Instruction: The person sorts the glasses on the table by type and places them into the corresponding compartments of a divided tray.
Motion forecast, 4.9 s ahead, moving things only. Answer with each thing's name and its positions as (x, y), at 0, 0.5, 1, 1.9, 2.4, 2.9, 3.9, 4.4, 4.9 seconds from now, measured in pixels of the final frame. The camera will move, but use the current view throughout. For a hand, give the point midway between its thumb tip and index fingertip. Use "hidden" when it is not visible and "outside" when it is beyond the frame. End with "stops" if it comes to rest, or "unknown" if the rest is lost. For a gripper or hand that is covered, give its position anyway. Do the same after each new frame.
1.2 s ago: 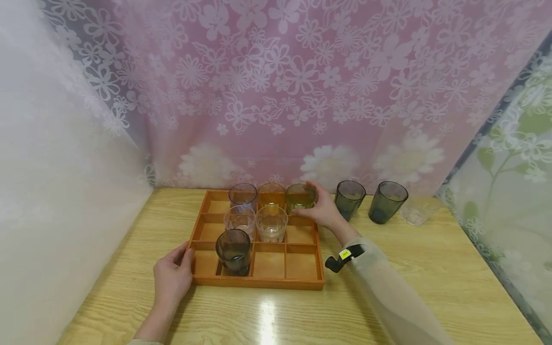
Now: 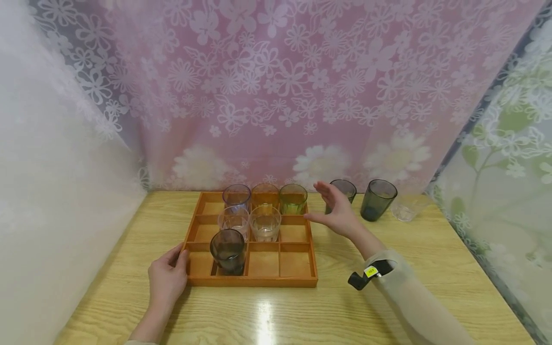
dark gray glass: (342, 195) (342, 195) (342, 195) (342, 195) (340, 199) (339, 198) (340, 201) (336, 204) (313, 217)
right hand: (316, 198) (328, 203) (344, 205) (355, 199) (345, 193) (340, 192) (337, 197) (331, 202) (308, 217)

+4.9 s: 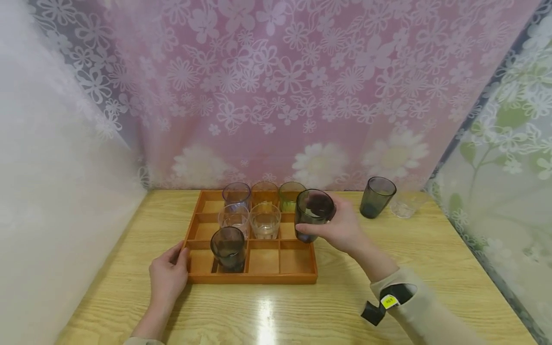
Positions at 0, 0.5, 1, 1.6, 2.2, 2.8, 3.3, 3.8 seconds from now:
dark gray glass: (312, 215) (290, 228) (272, 239) (264, 249) stops
right hand: (307, 214) (283, 228) (266, 239) (258, 250) (264, 250) (321, 230) (373, 211) (385, 202)

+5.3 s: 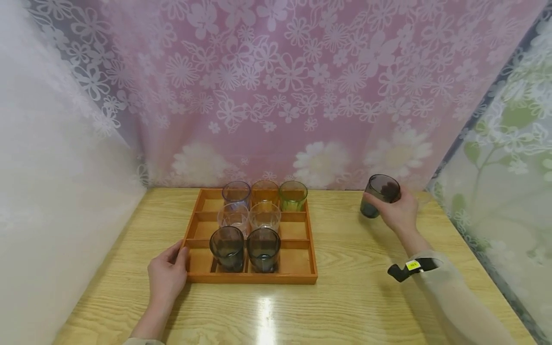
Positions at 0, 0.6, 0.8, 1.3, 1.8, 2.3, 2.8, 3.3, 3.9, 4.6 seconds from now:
dark gray glass: (379, 196) (358, 201) (351, 204) (329, 215) (306, 233) (299, 246) stops
right hand: (379, 191) (358, 197) (351, 200) (328, 213) (305, 230) (297, 242) (296, 244) (316, 240) (358, 232) (402, 217)

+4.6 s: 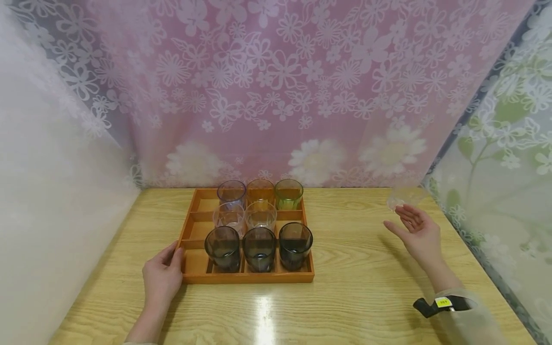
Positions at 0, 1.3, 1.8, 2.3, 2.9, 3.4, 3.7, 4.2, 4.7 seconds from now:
clear glass: (403, 199) (403, 201) (403, 200) (398, 201) (368, 196) (331, 202) (312, 205) (299, 207) (294, 209)
right hand: (398, 214) (407, 193) (409, 192) (402, 191) (369, 189) (333, 200) (316, 204) (306, 207) (303, 208)

